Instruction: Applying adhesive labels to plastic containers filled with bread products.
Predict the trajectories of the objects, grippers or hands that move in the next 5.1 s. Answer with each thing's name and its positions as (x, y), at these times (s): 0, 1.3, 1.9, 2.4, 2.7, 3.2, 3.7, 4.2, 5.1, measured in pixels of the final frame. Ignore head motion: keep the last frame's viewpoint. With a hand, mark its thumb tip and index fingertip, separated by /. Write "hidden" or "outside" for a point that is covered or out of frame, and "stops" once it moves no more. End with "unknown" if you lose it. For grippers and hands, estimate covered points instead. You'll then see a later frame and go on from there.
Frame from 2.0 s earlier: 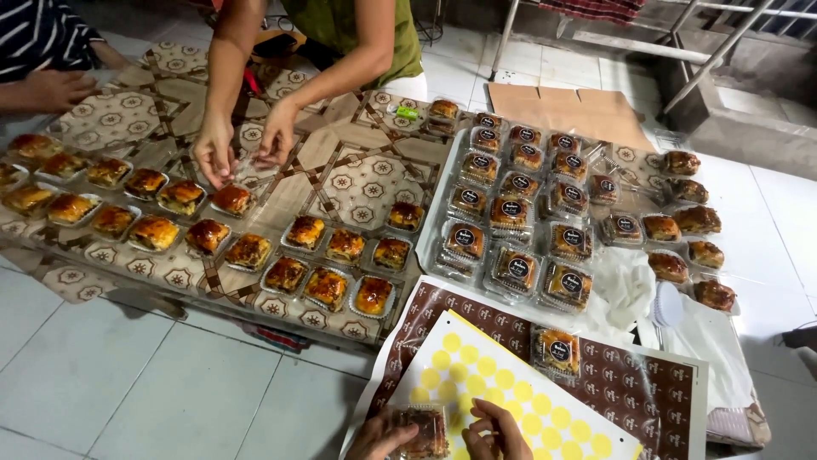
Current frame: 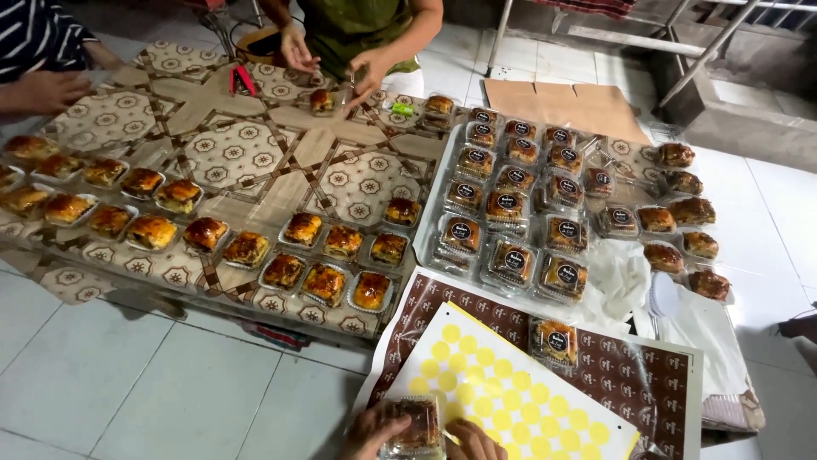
clear plastic box with dark glazed bread: (412, 427) outside outside outside outside outside outside stops
white sticker sheet with yellow circles and black labels: (511, 394) (497, 423) (495, 414) stops
left hand: (407, 417)/(413, 407) outside/(410, 453) (409, 458)/(430, 436) outside/(437, 433) outside/(432, 448) (418, 459)/(427, 426) (415, 457)/(432, 431) (413, 455)/(425, 440) (409, 448)/(425, 435)
right hand: (436, 450)/(437, 433) outside/(450, 441) outside/(443, 449) outside/(444, 450) outside/(438, 444) outside/(441, 441) outside/(446, 436) outside/(444, 450) outside/(441, 453)

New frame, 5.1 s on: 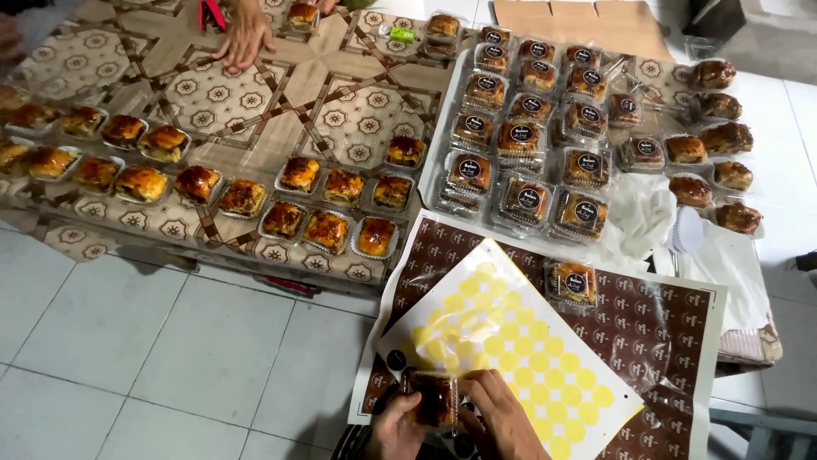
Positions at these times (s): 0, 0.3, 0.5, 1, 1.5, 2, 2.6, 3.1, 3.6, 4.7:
clear plastic box with dark glazed bread: (433, 399) (431, 396) (424, 386) (427, 388) (430, 390) (421, 384) (421, 384) (419, 382) (423, 381) (424, 386)
left hand: (417, 389)/(433, 376) (415, 388)/(432, 369) (407, 377)/(433, 363) (412, 380)/(435, 361) (414, 382)/(436, 367) (405, 377)/(429, 361) (403, 377)/(429, 365) (400, 371)/(430, 356) (404, 371)/(431, 364) (404, 378)/(430, 365)
right hand: (456, 408)/(448, 393) (456, 404)/(444, 389) (460, 401)/(451, 376) (455, 396)/(456, 377) (461, 392)/(462, 393) (455, 398)/(463, 370) (453, 394)/(447, 369) (449, 394)/(445, 375) (449, 392)/(446, 379) (457, 393)/(461, 376)

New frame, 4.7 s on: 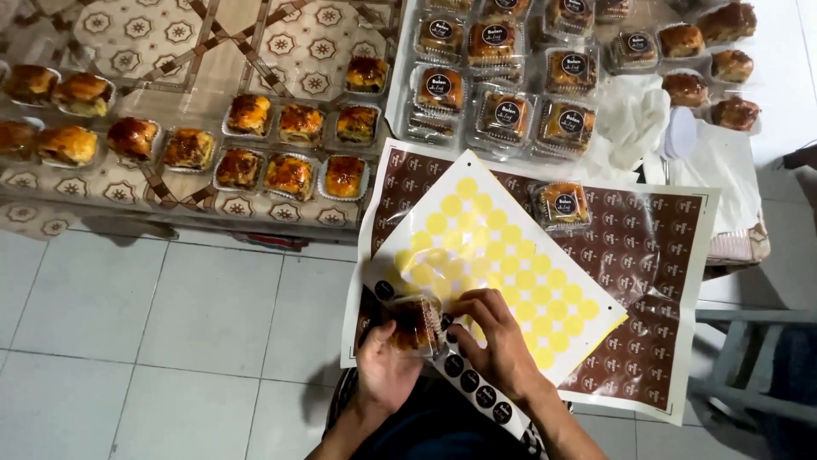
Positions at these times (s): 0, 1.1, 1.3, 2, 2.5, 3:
clear plastic box with dark glazed bread: (415, 326) (393, 328) (416, 332) (454, 284) (461, 282) (466, 288)
white sticker sheet with yellow circles and black labels: (490, 279) (482, 296) stops
round black adhesive label: (446, 321) (457, 286) (443, 263) (483, 282) (479, 283) (476, 287)
left hand: (393, 320)/(419, 304) (399, 344)/(386, 323) (415, 335)/(414, 298) (451, 294)/(443, 256) (461, 288)/(455, 249) (462, 289)/(463, 252)
right hand: (447, 328)/(451, 312) (463, 321)/(476, 296) (449, 305)/(458, 279) (509, 282)/(501, 284) (490, 276)/(489, 280) (486, 279)/(476, 277)

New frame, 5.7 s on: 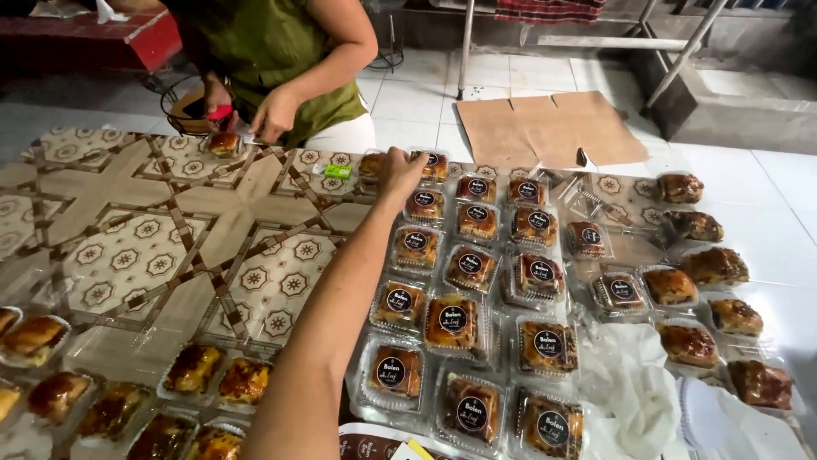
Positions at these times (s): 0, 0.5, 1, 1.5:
white sticker sheet with yellow circles and black labels: (408, 451) (408, 451) (408, 451) outside
left hand: (431, 160)/(410, 165) (403, 155)/(387, 160) (269, 351)/(287, 324) outside

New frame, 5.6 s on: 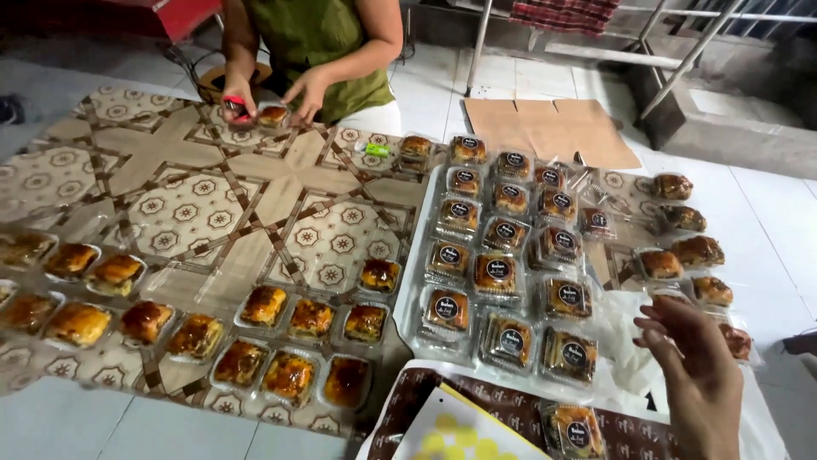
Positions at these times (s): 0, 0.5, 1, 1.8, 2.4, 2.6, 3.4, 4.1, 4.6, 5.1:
white sticker sheet with yellow circles and black labels: (460, 432) outside outside outside outside outside outside outside stops
right hand: (646, 332)/(655, 306) outside/(608, 440) outside outside outside outside outside outside outside outside

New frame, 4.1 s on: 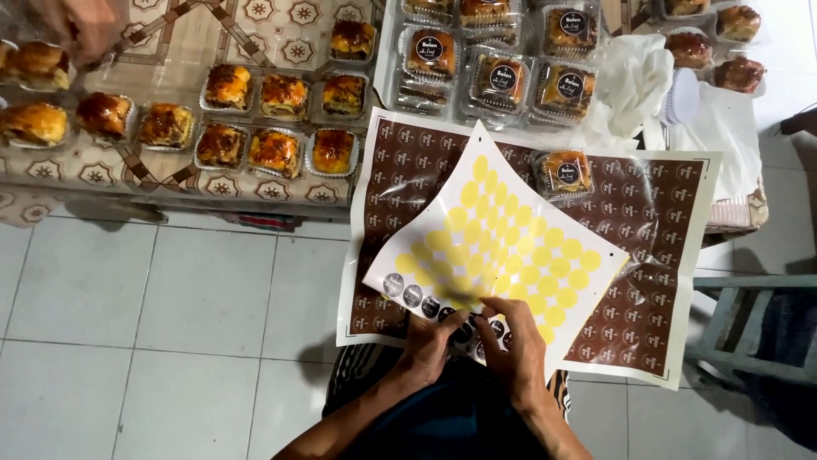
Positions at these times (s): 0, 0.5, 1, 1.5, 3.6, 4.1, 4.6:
white sticker sheet with yellow circles and black labels: (493, 256) (496, 255) (493, 256) (494, 255) (468, 214) stops
round black adhesive label: hidden hidden (476, 316) (487, 319) hidden hidden (500, 211)
left hand: (470, 311)/(450, 276) (471, 309)/(455, 276) (468, 300)/(446, 267) (476, 325)/(469, 290) outside outside outside
right hand: (481, 320)/(484, 301) (482, 320)/(487, 298) (478, 327)/(486, 310) (479, 339)/(488, 318) unknown

